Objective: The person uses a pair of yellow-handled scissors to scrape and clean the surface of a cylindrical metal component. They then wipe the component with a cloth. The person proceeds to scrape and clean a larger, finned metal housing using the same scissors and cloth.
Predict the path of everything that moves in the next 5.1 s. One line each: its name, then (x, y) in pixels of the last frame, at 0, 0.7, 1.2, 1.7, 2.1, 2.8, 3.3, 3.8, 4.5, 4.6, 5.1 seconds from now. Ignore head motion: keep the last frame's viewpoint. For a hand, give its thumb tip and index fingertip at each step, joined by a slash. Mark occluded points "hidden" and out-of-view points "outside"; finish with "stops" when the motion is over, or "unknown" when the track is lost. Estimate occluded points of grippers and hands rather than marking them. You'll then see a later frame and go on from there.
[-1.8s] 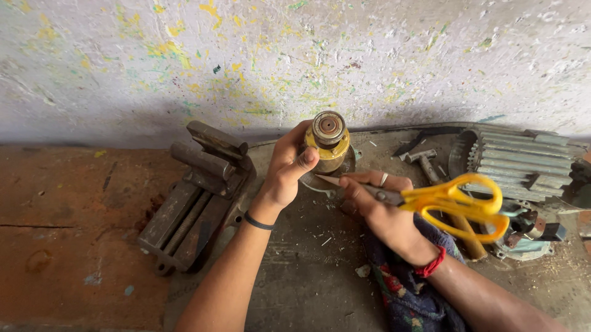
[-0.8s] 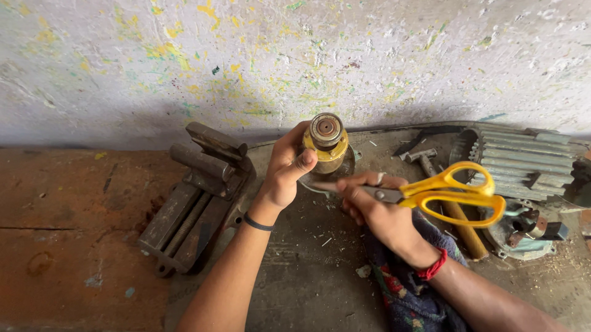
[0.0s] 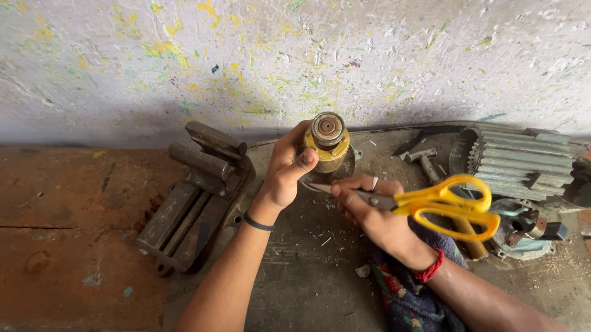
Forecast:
yellow-handled scissors: (409, 204) (413, 205) (415, 209) (415, 203) (417, 206) (424, 185) (423, 197) (424, 194) (425, 196) (428, 184) (426, 192)
right hand: (338, 192)/(333, 188) (342, 188)/(338, 184) (347, 191)/(343, 186) (342, 193)/(339, 193) (349, 191)/(342, 188) (355, 182)/(351, 188) (354, 180)/(352, 185) (352, 177)/(352, 185) (352, 182)/(351, 187) (356, 179)/(357, 190) (354, 177)/(354, 183)

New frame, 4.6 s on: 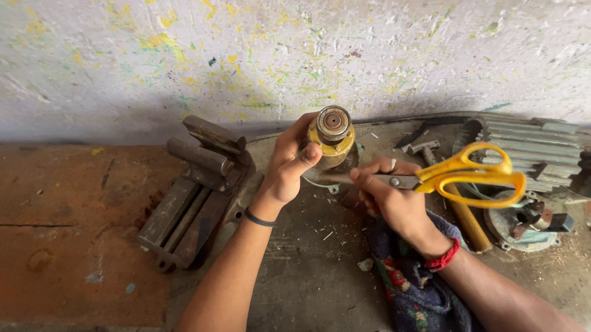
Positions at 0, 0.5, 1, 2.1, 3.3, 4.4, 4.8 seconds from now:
yellow-handled scissors: (430, 179) (429, 187) (426, 177) (425, 203) (394, 231) (384, 234) (398, 211)
yellow cylindrical motor rotor with bearing and end cover: (332, 139) (331, 139) (336, 143) (328, 137) (345, 143) (340, 140) (340, 139)
left hand: (316, 147)/(332, 118) (316, 145)/(331, 119) (319, 152)/(334, 121) (314, 142)/(327, 118) (331, 151)/(340, 120) (324, 145)/(338, 118) (323, 144)/(338, 119)
right hand: (357, 174)/(358, 185) (355, 172)/(355, 179) (350, 180)/(353, 189) (351, 183)/(353, 174) (329, 194)/(335, 191) (327, 197)/(330, 192) (333, 182)/(341, 184)

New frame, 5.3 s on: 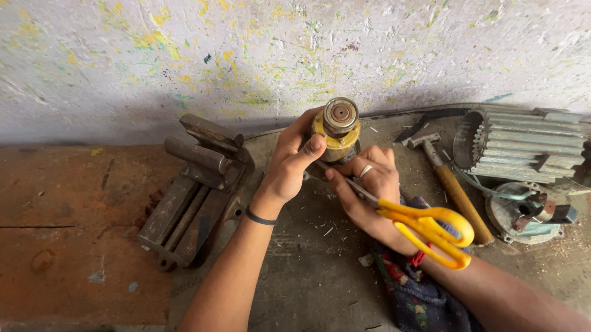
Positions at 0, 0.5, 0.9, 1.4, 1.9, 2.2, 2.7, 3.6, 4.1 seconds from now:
yellow-handled scissors: (392, 210) (387, 220) (388, 215) (377, 240) (370, 231) (382, 227) (380, 212) (384, 229) (379, 215)
right hand: (328, 176)/(335, 177) (328, 183)/(339, 183) (327, 181)/(338, 180) (319, 192)/(324, 185) (318, 191)/(322, 181) (323, 192)/(326, 184) (326, 183)/(332, 178) (324, 192)/(328, 184) (325, 188)/(325, 176)

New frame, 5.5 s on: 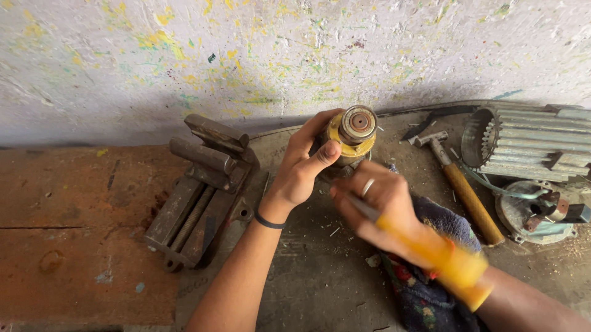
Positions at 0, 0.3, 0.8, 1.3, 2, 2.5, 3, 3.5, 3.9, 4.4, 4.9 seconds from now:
yellow-handled scissors: (395, 231) (400, 216) (404, 213) (409, 209) (393, 237) (388, 243) (380, 248) (389, 238) (400, 214) (392, 220) (398, 217)
yellow cylindrical motor rotor with bearing and end cover: (353, 137) (352, 136) (354, 133) (359, 138) (361, 140) (361, 140) (350, 134) (351, 133) (343, 129) stops
left hand: (338, 145)/(346, 114) (336, 142)/(346, 114) (337, 141)/(347, 112) (345, 149)/(351, 115) (349, 150)/(352, 116) (347, 149)/(352, 116) (332, 139)/(344, 112) (334, 136)/(345, 111) (326, 133)/(340, 109) stops
right hand: (339, 193)/(338, 185) (341, 180)/(341, 174) (343, 181)/(344, 177) (344, 186)/(345, 179) (339, 197)/(340, 189) (337, 195)/(339, 191) (332, 197)/(335, 188) (334, 194)/(337, 186) (339, 181)/(343, 173) (335, 185)/(337, 176) (338, 182)/(342, 174)

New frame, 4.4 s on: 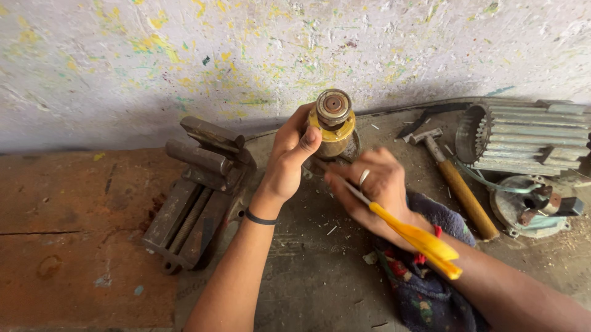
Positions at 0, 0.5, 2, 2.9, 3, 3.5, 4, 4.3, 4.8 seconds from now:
yellow-handled scissors: (384, 216) (390, 213) (424, 184) (431, 190) (417, 204) (401, 225) (426, 193) (416, 208) (410, 202)
yellow cylindrical motor rotor with bearing and end cover: (332, 125) (334, 126) (338, 130) (320, 122) (322, 122) (323, 124) (329, 128) (322, 124) (324, 124)
left hand: (315, 129)/(330, 106) (317, 130)/(332, 107) (320, 135)/(335, 107) (302, 125)/(323, 106) (304, 128)/(324, 106) (304, 128)/(324, 107) (310, 134)/(329, 108) (302, 128)/(324, 108) (301, 130)/(325, 109)
right hand: (328, 182)/(329, 173) (330, 179)/(334, 172) (351, 181)/(349, 180) (358, 172)/(356, 172) (344, 182)/(345, 176) (337, 196)/(336, 180) (361, 195)/(346, 178) (346, 197)/(338, 180) (338, 192)/(332, 174)

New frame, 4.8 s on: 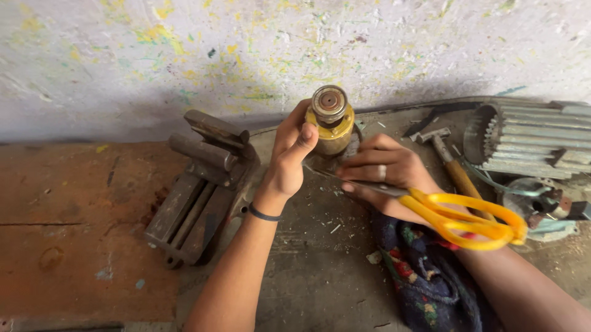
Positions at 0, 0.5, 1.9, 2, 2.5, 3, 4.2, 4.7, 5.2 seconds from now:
yellow-handled scissors: (417, 202) (399, 217) (408, 203) (395, 225) (402, 209) (408, 209) (421, 186) (414, 206) (420, 193)
right hand: (343, 191)/(337, 172) (337, 191)/(333, 177) (339, 175)/(342, 169) (334, 188)/(334, 180) (334, 184)/(333, 173) (339, 180)/(342, 171) (346, 175)/(346, 174) stops

